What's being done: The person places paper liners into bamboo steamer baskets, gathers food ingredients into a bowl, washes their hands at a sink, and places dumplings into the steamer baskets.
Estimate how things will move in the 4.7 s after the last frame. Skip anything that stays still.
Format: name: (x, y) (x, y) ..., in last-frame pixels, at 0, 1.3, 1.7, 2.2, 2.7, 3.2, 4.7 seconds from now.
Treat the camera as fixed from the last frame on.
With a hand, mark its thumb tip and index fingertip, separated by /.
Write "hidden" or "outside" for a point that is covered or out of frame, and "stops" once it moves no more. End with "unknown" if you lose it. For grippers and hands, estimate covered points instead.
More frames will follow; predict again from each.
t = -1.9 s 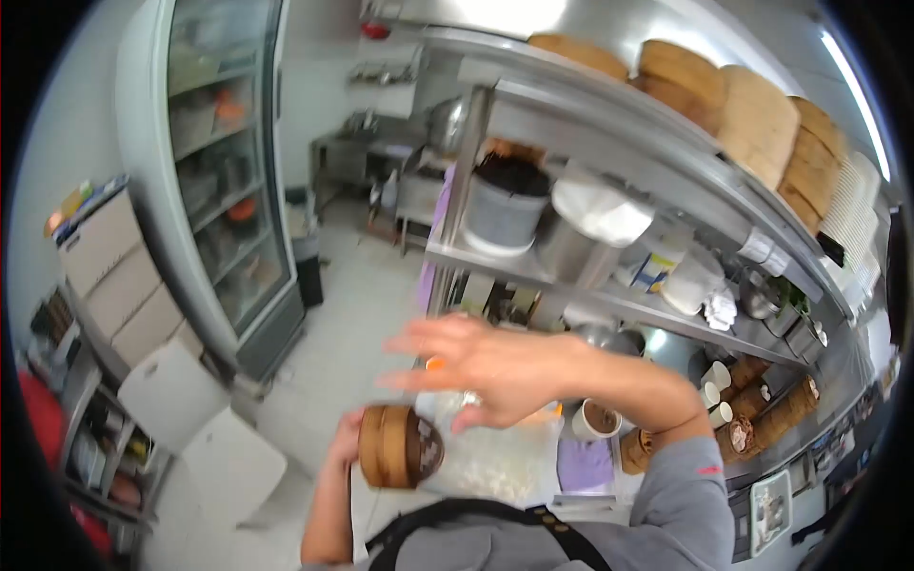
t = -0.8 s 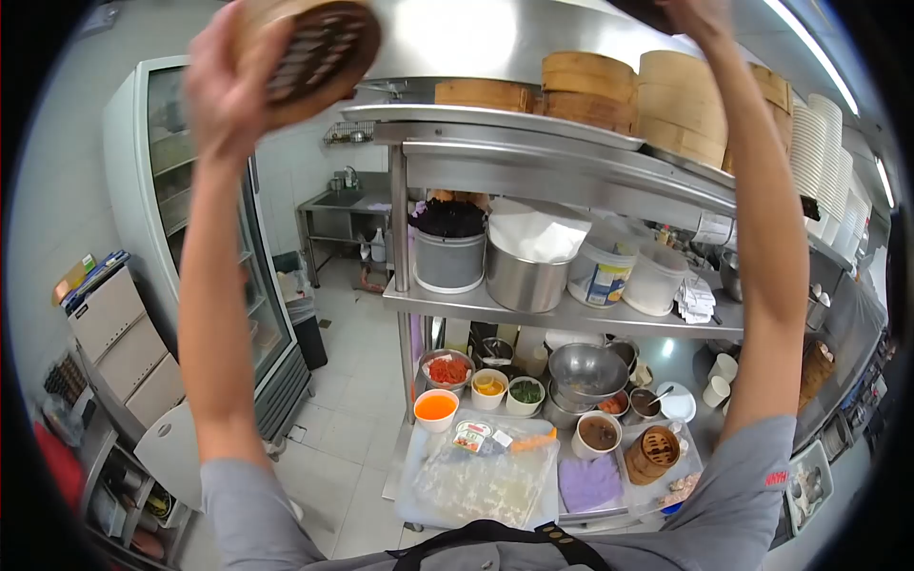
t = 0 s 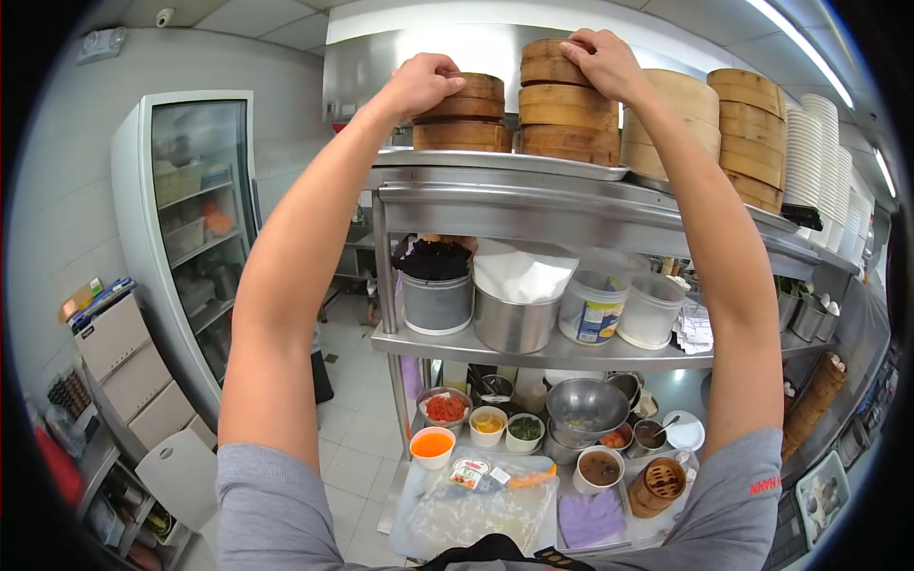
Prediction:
left hand: (465, 76)/(455, 73) (459, 104)/(453, 77) (625, 327)/(636, 263) outside outside outside unknown
right hand: (561, 44)/(570, 38) (507, 133)/(506, 105) (473, 553)/(476, 543) outside outside outside unknown

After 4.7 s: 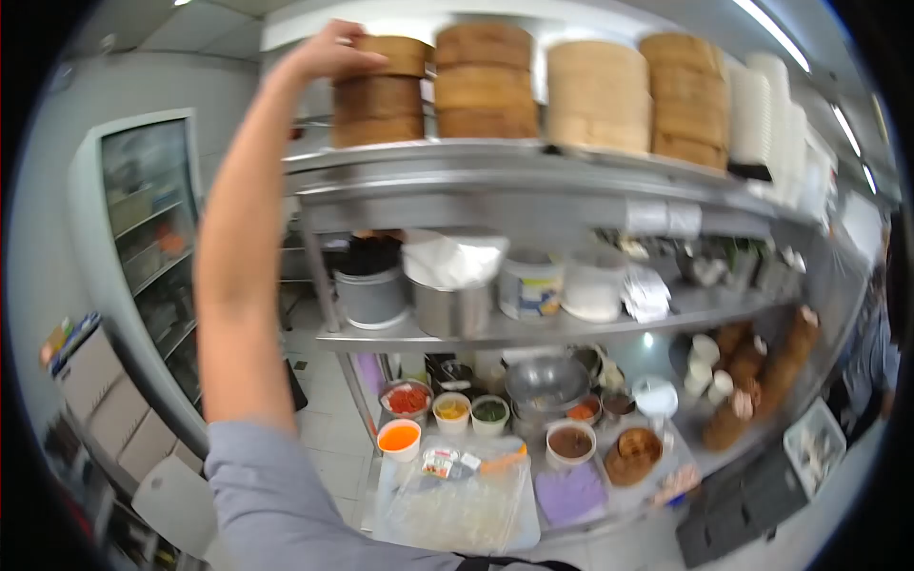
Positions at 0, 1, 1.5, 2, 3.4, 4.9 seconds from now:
bamboo steamer basket: (637, 450) (637, 450) (637, 450) (637, 450) (639, 440) (498, 509)

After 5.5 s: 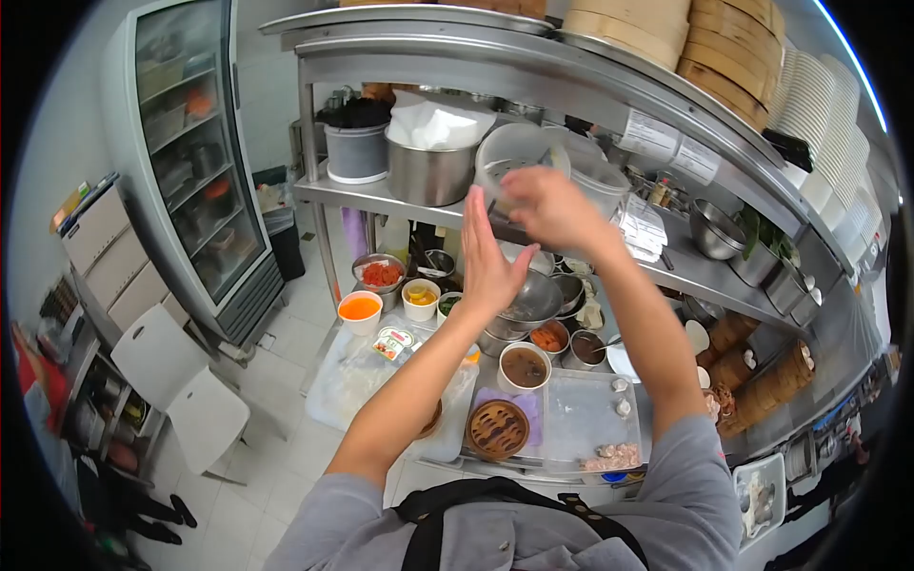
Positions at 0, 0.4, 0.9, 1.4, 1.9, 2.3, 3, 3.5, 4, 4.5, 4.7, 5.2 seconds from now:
plastic mayonnaise tub: (520, 171) (523, 211) (524, 210) (522, 210) (510, 186) (519, 185) stops
perforated metal disc: hidden hidden hidden hidden hidden hidden (420, 295) (392, 414) (411, 404) stops
left hand: (530, 242)/(478, 187) (544, 242)/(477, 190) (542, 241)/(482, 190) (542, 246)/(481, 195) (553, 224)/(483, 174) (535, 202)/(485, 166) (424, 296)/(418, 276) (392, 412)/(380, 391) (415, 410)/(407, 386) (491, 419)/(492, 405) (520, 427)/(524, 412) (564, 303)/(566, 288)
right hand: (523, 211)/(511, 191) (542, 226)/(508, 196) (528, 228)/(513, 211) (517, 241)/(492, 206) (536, 181)/(518, 169) (556, 170)/(551, 137) (566, 167)/(559, 146) (534, 224)/(534, 208) (494, 443)/(505, 414) (609, 201)/(618, 168) (597, 204)/(584, 187) (607, 155)/(605, 139)

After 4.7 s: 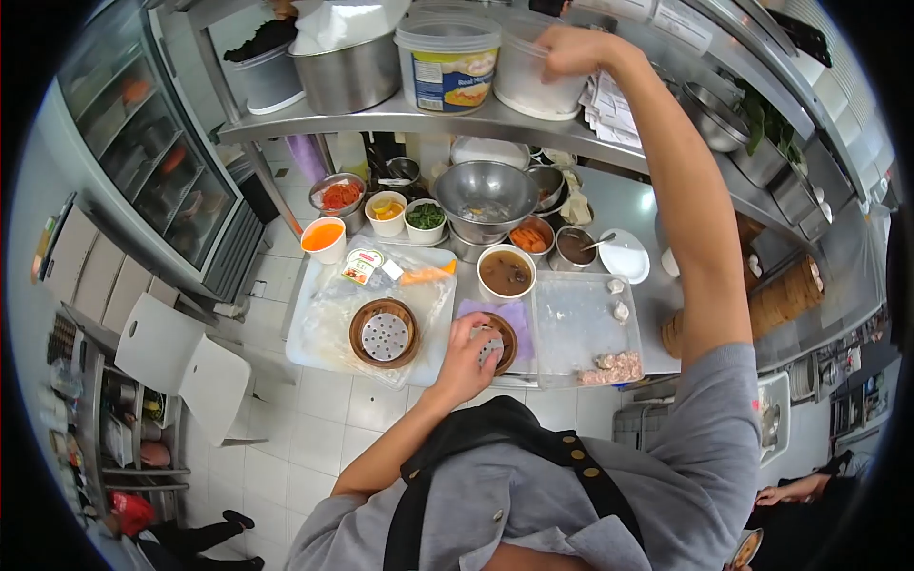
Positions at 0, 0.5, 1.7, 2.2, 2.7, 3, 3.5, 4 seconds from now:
translucent paper liner: hidden (549, 27) (612, 53) (626, 93) (404, 328) (377, 338) (384, 335) (385, 335)
left hand: (497, 350)/(499, 333) (522, 202)/(522, 183) (579, 33)/(561, 26) (620, 54)/(596, 32) (400, 329)/(400, 328) (357, 335)/(360, 336) (372, 336)/(367, 323) (373, 340)/(373, 328)
right hand: (558, 79)/(541, 61) (565, 21)/(560, 4) (631, 54)/(640, 47) (650, 105)/(654, 95) (413, 315)/(410, 306) (383, 323)/(382, 313) (389, 325)/(391, 308) (573, 48)/(577, 22)

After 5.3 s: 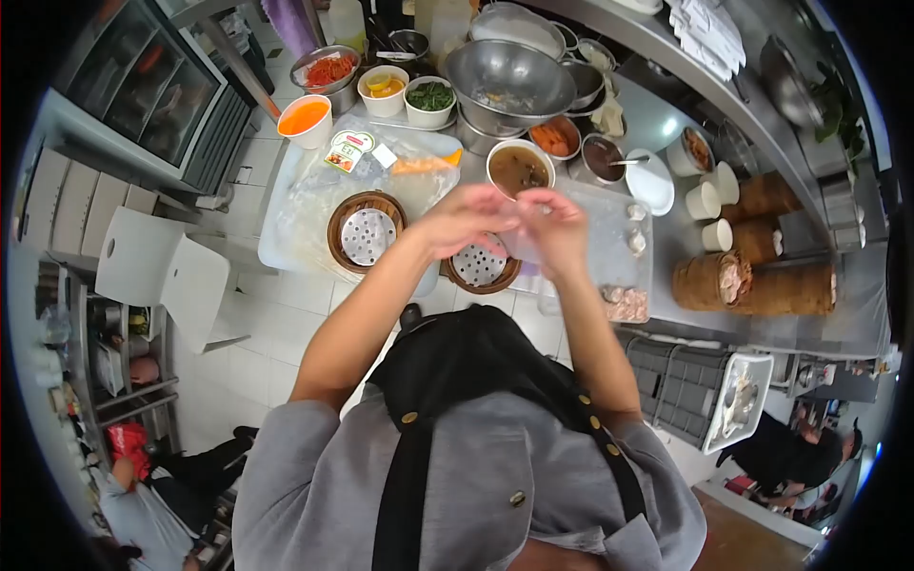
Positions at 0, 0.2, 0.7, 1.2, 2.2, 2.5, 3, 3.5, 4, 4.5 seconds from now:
translucent paper liner: (520, 228) (474, 257) stops
steel bowl of chopped carrots and celery: hidden hidden (585, 86) (592, 88) (560, 195) (555, 209) (578, 162) (583, 91) stops
steel bowl of brown sliced ingredients: hidden hidden hidden hidden (605, 92) (567, 86) (646, 106) (671, 200) (654, 217) (673, 226)
left hand: (517, 215)/(518, 206) (466, 237)/(456, 237) (463, 262)/(468, 241) (479, 258)/(482, 238) (531, 220)/(523, 220) (528, 236)/(523, 236) (555, 181)/(552, 180) (635, 179)/(626, 177) (620, 215)/(617, 219) (644, 221)/(642, 222)
right hand: (521, 199)/(523, 193) (480, 236)/(482, 233) (508, 230)/(514, 221) (613, 98)/(616, 105) (586, 177)/(575, 161) (591, 81)/(599, 78) (667, 127)/(668, 123) (691, 196)/(686, 185) (644, 246)/(636, 239) (658, 256)/(642, 239)

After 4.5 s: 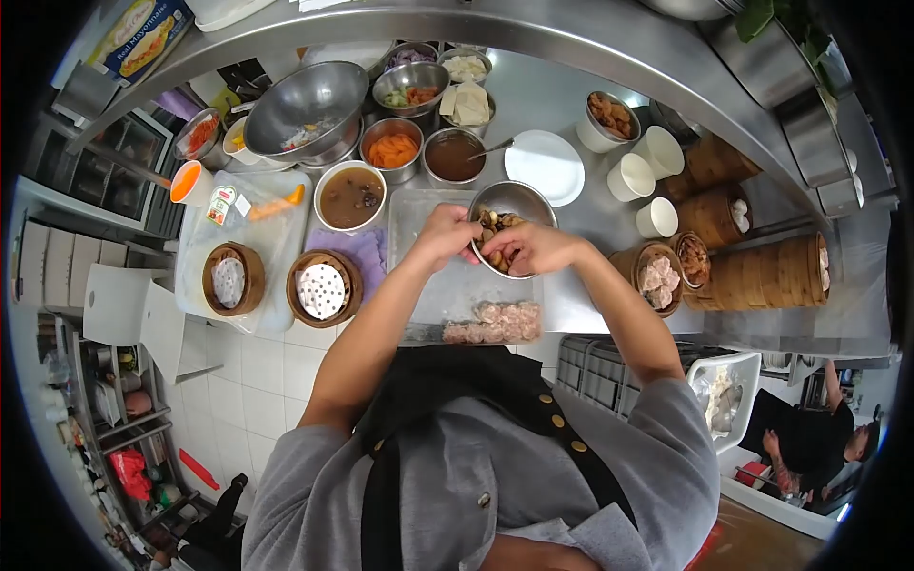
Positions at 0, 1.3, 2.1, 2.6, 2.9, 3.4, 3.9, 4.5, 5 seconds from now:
steel bowl of brown sliced ingredients: (511, 227) (502, 237) (412, 274) (359, 262) (286, 294) (246, 287) (251, 248) (212, 212) (193, 214)
left hand: (482, 226)/(481, 227) (473, 234)/(475, 230) (379, 285)/(381, 283) (325, 281)/(326, 280) (263, 309)/(268, 310) (227, 311)/(231, 307) (229, 268)/(225, 273) (203, 223)/(197, 231) unknown
right hand: (513, 267)/(487, 249) (522, 286)/(511, 275) (583, 130)/(569, 125) unknown

